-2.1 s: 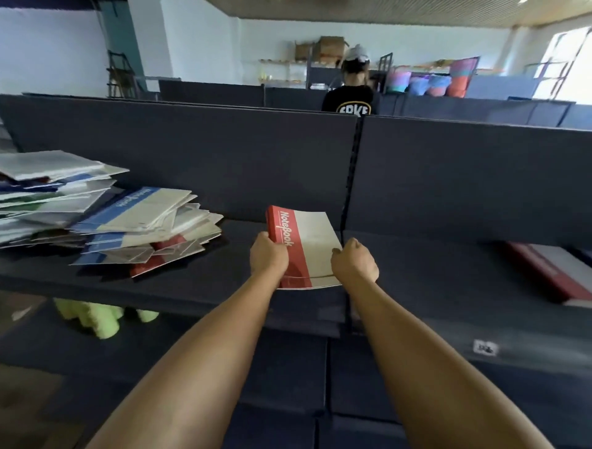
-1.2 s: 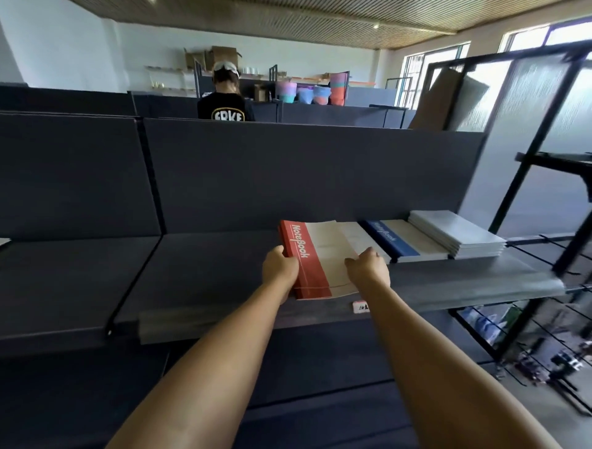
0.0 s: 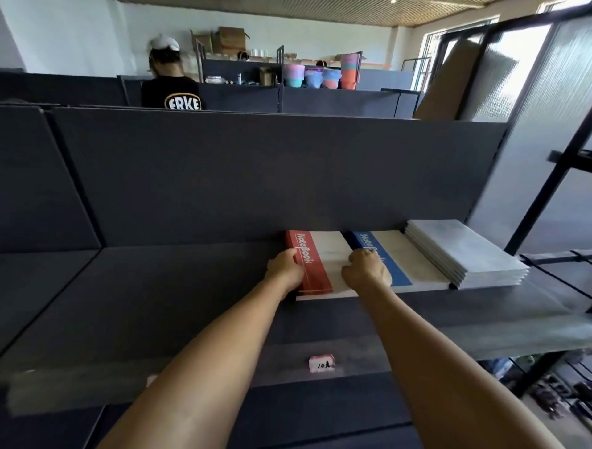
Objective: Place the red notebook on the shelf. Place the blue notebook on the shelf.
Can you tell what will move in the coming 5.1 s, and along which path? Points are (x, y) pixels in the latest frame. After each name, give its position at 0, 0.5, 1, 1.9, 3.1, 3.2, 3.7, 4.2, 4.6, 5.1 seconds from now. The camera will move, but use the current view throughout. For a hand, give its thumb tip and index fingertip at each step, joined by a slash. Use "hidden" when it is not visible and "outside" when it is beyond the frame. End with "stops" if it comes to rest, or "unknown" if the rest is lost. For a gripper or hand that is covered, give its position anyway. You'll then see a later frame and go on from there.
left hand: (304, 262)/(302, 250) (322, 303)/(305, 250) (321, 295)/(300, 254) (19, 363)/outside outside outside outside outside outside outside
right hand: (348, 267)/(351, 260) (331, 292)/(349, 267) (319, 284)/(339, 257) (101, 327)/(135, 304) outside outside outside outside outside outside

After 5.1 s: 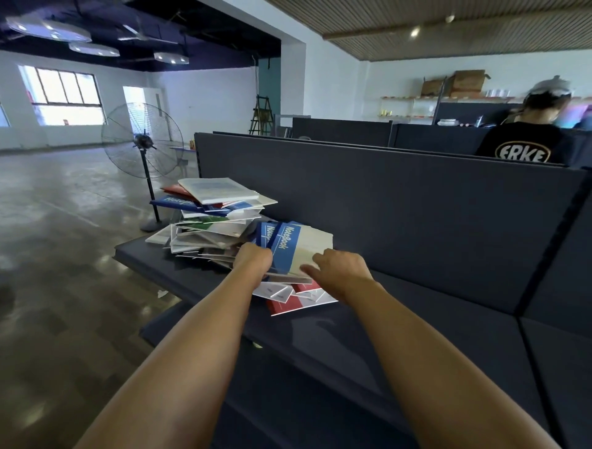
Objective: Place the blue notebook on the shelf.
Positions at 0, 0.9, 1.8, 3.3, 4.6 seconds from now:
blue and cream notebooks: (296, 249) (368, 271) outside hidden hidden
left hand: (264, 258)/(260, 253) (331, 274)/(330, 261) outside unknown
right hand: (300, 264)/(315, 261) (394, 287)/(413, 283) outside unknown

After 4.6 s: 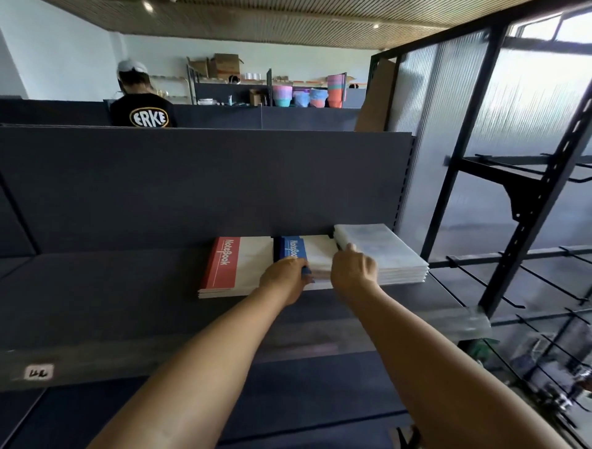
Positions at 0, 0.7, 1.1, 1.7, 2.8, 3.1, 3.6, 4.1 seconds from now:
left hand: (311, 272)/(309, 267) (309, 280)/(305, 263) (303, 270)/(293, 257) (144, 308)/(129, 306) outside outside outside outside
right hand: (342, 266)/(343, 257) (336, 280)/(328, 265) (305, 272)/(315, 261) (185, 306)/(195, 294) outside outside outside outside

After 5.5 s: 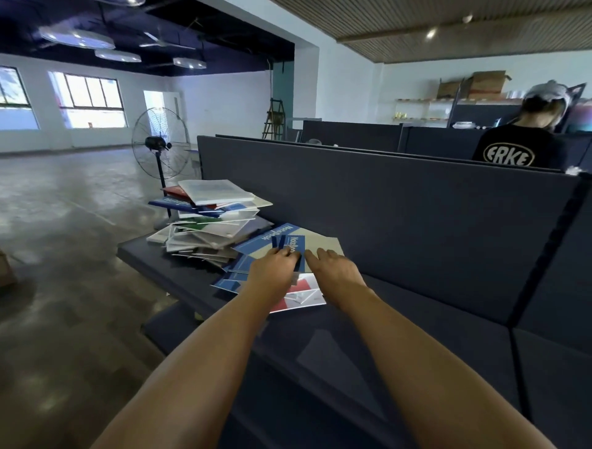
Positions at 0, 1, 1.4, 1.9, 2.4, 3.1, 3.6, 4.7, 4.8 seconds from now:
blue and cream notebooks: (307, 254) (478, 333) outside hidden hidden hidden hidden hidden hidden
left hand: (288, 270)/(296, 249) (436, 356)/(469, 317) outside unknown
right hand: (327, 278)/(308, 244) (502, 386)/(483, 328) outside unknown

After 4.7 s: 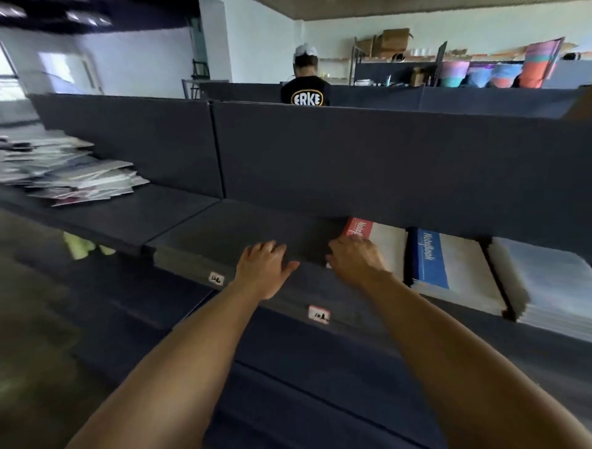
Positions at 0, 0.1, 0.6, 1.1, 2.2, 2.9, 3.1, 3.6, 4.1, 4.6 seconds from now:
blue and cream notebooks: (92, 169) (92, 169) (92, 169) (92, 169) (92, 169) (86, 165) (86, 164) (90, 167) (98, 168) (141, 188)
left hand: (297, 261)/(285, 242) (258, 260)/(247, 242) (87, 269)/(81, 253) (56, 238)/(51, 228) (48, 177)/(45, 169) (63, 180)/(67, 170) (64, 176)/(67, 167) (68, 176)/(76, 168) (80, 180)/(86, 165) (118, 200)/(128, 187)
right hand: (328, 251)/(333, 244) (291, 250)/(297, 243) (147, 247)/(155, 240) (108, 218)/(119, 213) (71, 176)/(83, 171) (80, 179)/(79, 173) (75, 171)/(74, 168) (84, 179)/(75, 164) (92, 176)/(87, 163) (131, 201)/(129, 183)

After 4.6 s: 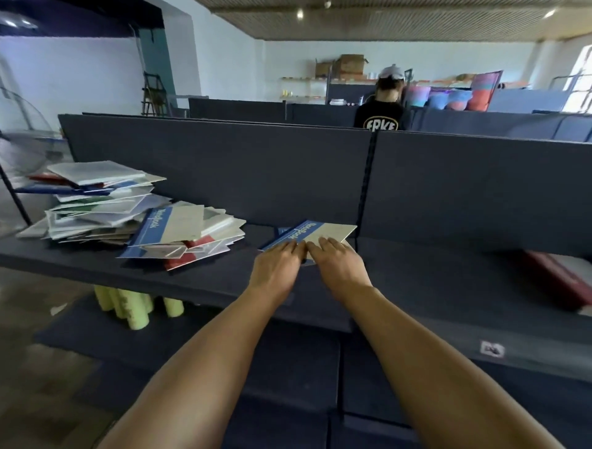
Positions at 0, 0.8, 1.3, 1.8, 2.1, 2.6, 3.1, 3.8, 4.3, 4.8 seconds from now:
blue and cream notebooks: (310, 238) (528, 277) outside outside outside outside outside outside outside outside
left hand: (298, 258)/(303, 240) (513, 289)/(525, 271) outside outside outside outside outside outside outside outside
right hand: (322, 258)/(309, 235) (539, 304)/(529, 278) outside outside outside outside outside outside outside outside

